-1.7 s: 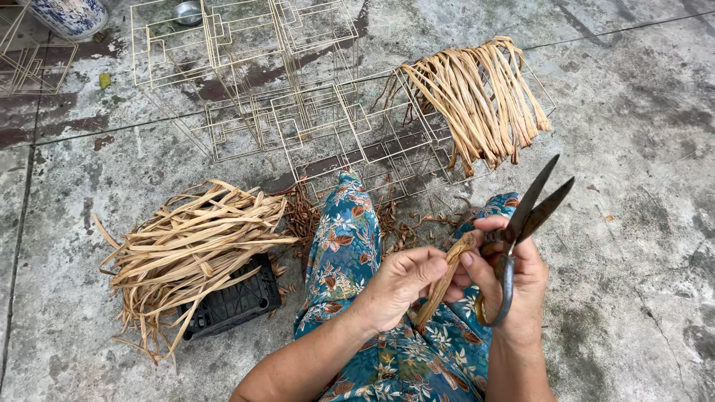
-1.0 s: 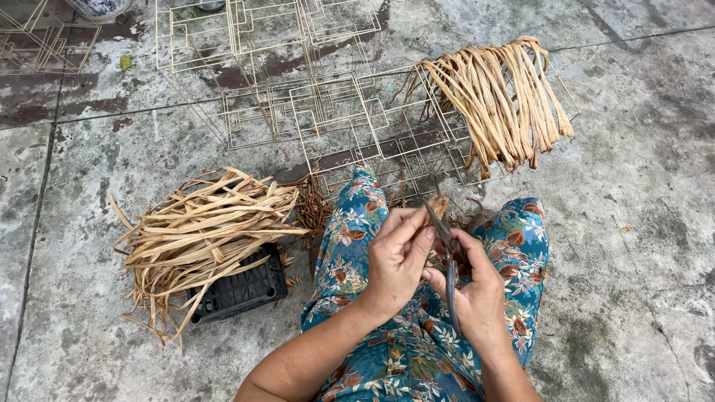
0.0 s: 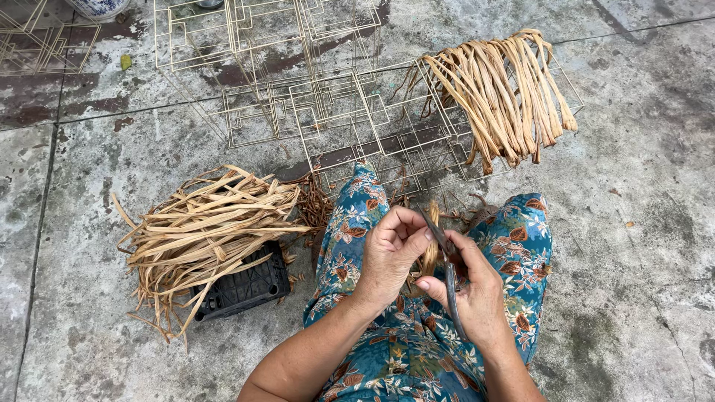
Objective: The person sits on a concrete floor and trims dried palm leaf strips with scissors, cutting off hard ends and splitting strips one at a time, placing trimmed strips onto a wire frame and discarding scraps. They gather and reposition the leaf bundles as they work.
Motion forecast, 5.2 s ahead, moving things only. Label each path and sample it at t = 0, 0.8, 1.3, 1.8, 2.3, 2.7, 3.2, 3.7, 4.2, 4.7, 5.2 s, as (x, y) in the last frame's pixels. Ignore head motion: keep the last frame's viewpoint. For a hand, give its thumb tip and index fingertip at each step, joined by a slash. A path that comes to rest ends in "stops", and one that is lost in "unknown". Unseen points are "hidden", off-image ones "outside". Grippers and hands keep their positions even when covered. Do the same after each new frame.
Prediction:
metal scissors: (448, 259) (454, 257) (451, 258) (423, 247) (425, 284) (370, 312) (451, 262) (458, 251) (430, 248) (545, 177) (498, 196)
dried leaf strip: (429, 255) (418, 259) (423, 266) (367, 241) (405, 295) (387, 269) (378, 215) (401, 239) (406, 268) (383, 168) (143, 214)
left hand: (430, 232)/(426, 228) (423, 234)/(425, 220) (427, 242)/(429, 234) (299, 204)/(304, 196) (371, 212)/(341, 173) (400, 221)/(415, 213) (383, 217)/(402, 212) (405, 245)/(421, 246) (405, 237)/(416, 207) (315, 213)/(334, 214) (96, 193)/(87, 195)
right hand: (415, 285)/(445, 233) (426, 285)/(445, 241) (425, 279)/(441, 249) (421, 266)/(431, 239) (422, 281)/(428, 256) (383, 321)/(371, 293) (426, 271)/(438, 236) (433, 265)/(438, 248) (403, 282)/(406, 260) (522, 191)/(523, 178) (488, 198)/(485, 191)

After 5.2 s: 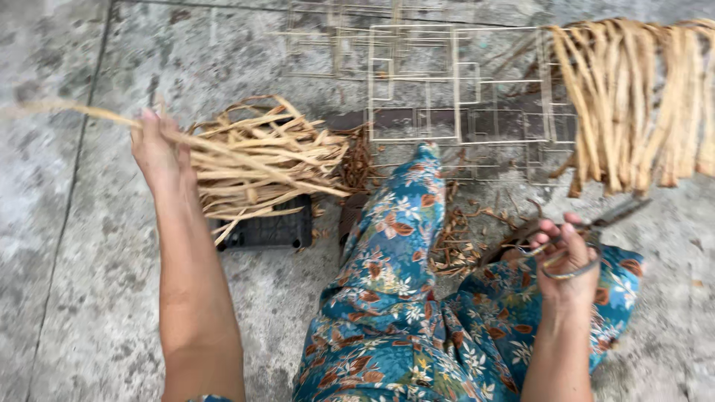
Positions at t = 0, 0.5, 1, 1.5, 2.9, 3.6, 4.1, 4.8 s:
metal scissors: (583, 231) (607, 221) outside (701, 128) (678, 142) outside (702, 102) (632, 102)
bundle of dried leaf strips: (637, 100) (637, 100) (637, 100) (632, 102) (634, 115) (619, 116) (666, 97) (627, 83)
left hand: (138, 107)/(130, 104) (363, 141)/(363, 130) (532, 160)/(534, 144) (588, 132)/(566, 127) (712, 42)/outside (710, 63)/outside (655, 88)/(703, 46) (607, 113)/(549, 122)
right hand: (570, 230)/(569, 219) (588, 210)/(590, 205) (693, 175)/outside (672, 138)/outside (660, 148)/(669, 149) outside (670, 108)/(713, 103) (623, 126)/(638, 111)

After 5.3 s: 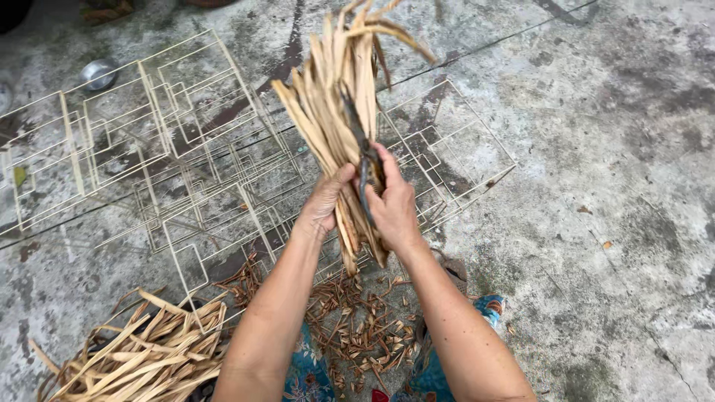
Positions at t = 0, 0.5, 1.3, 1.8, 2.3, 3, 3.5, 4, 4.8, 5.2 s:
metal scissors: (365, 151) (141, 268) (328, 186) (375, 185) (401, 197) (359, 352) outside outside outside outside
bundle of dried leaf strips: (338, 128) (60, 260) (246, 241) (241, 252) stops
dried leaf strip: hidden hidden hidden hidden (306, 274) (226, 344) outside outside outside outside
left hand: (350, 169)/(360, 163) (158, 279)/(192, 249) (314, 254)/(314, 267) (321, 281)/(315, 275) (317, 285)/(319, 277) (217, 369)/(253, 323) outside outside outside outside
right hand: (367, 186)/(376, 145) (186, 290)/(142, 246) (337, 211)/(338, 179) (371, 211)/(379, 185) (394, 221)/(402, 199) (347, 388)/(359, 335) outside outside outside outside

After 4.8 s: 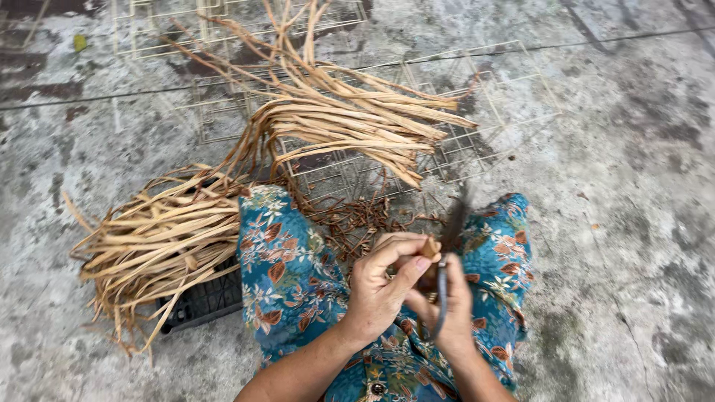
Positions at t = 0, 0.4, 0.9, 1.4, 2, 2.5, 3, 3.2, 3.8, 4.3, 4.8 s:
metal scissors: (445, 259) (432, 234) (389, 305) (427, 292) (430, 271) (428, 264) (501, 248) (571, 254) (518, 244) (487, 233) (437, 225)
dried leaf strip: (429, 250) (321, 263) (390, 268) (340, 308) (317, 311) (313, 320) (382, 317) (366, 303) (84, 204) (192, 243) hidden
left hand: (420, 262)/(425, 249) (200, 218)/(205, 199) (313, 251)/(327, 233) (356, 254)/(367, 236) (345, 296)/(365, 284) (346, 292)/(364, 287) (387, 330)/(393, 324) (353, 312)/(349, 309) (2, 212)/(15, 200) (148, 204)/(132, 204) (391, 144)/(389, 141)
right hand: (402, 291)/(423, 258) (428, 266)/(445, 233) (377, 317)/(384, 299) (402, 297)/(425, 260) (427, 299)/(410, 258) (419, 290)/(412, 267) (457, 271)/(470, 246) (526, 257)/(548, 246) (507, 253)/(509, 242) (469, 239)/(474, 226) (424, 230)/(422, 224)

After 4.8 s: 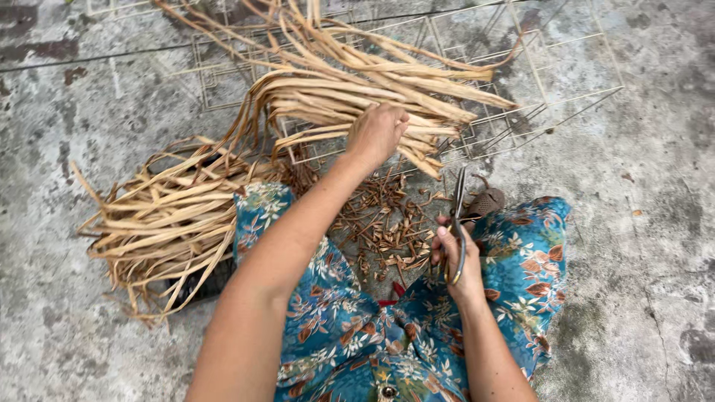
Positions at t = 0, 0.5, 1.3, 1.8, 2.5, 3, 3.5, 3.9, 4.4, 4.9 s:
metal scissors: (456, 223) (465, 220) (460, 237) (455, 238) (464, 230) (407, 234) (388, 274) (421, 265) (437, 237) (456, 228)
dried leaf strip: (374, 125) (376, 133) (446, 216) (448, 215) (439, 216) (354, 207) (393, 214) (378, 201) (401, 218) (338, 202)
left hand: (408, 127)/(405, 123) (440, 121)/(441, 113) (437, 222)/(445, 216) (445, 226)/(447, 223) (434, 223)/(437, 220) (306, 154)/(321, 154) (407, 209)/(409, 218) (397, 198)/(407, 190) (407, 227)/(414, 221) (307, 160)/(318, 170)
right hand: (440, 230)/(438, 221) (451, 227)/(448, 216) (436, 250)/(453, 220) (431, 249)/(450, 227) (431, 246)/(446, 229) (409, 258)/(415, 231) (408, 278)/(400, 255) (410, 266)/(421, 240) (420, 248)/(426, 226) (446, 238)/(438, 231)

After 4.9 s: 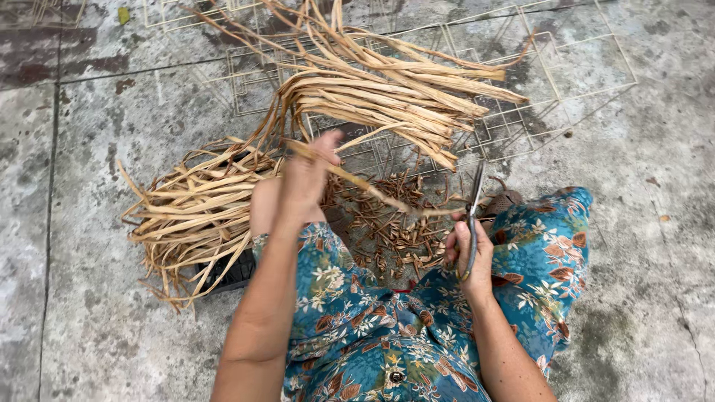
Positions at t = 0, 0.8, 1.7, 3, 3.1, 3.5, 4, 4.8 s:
metal scissors: (470, 214) (477, 210) (466, 216) (429, 231) (446, 221) (444, 220) (442, 225) (454, 222)
dried leaf strip: (357, 182) (97, 182) hidden hidden hidden hidden hidden hidden
dried leaf strip: hidden hidden hidden (424, 200) (417, 199) (424, 208) (424, 213) (380, 212)
left hand: (330, 141)/(340, 153) (173, 172)/(146, 140) (367, 120)/(366, 127) (426, 187)/(433, 183) (418, 176)/(427, 173) (427, 192)/(432, 193) (431, 203)/(432, 205) (326, 129)/(350, 142)
right hand: (461, 223)/(453, 218) (472, 219)/(462, 214) (455, 221)/(448, 218) (417, 252)/(428, 219) (426, 243)/(443, 210) (424, 239)/(446, 210) (425, 240)/(440, 218) (446, 232)/(463, 216)

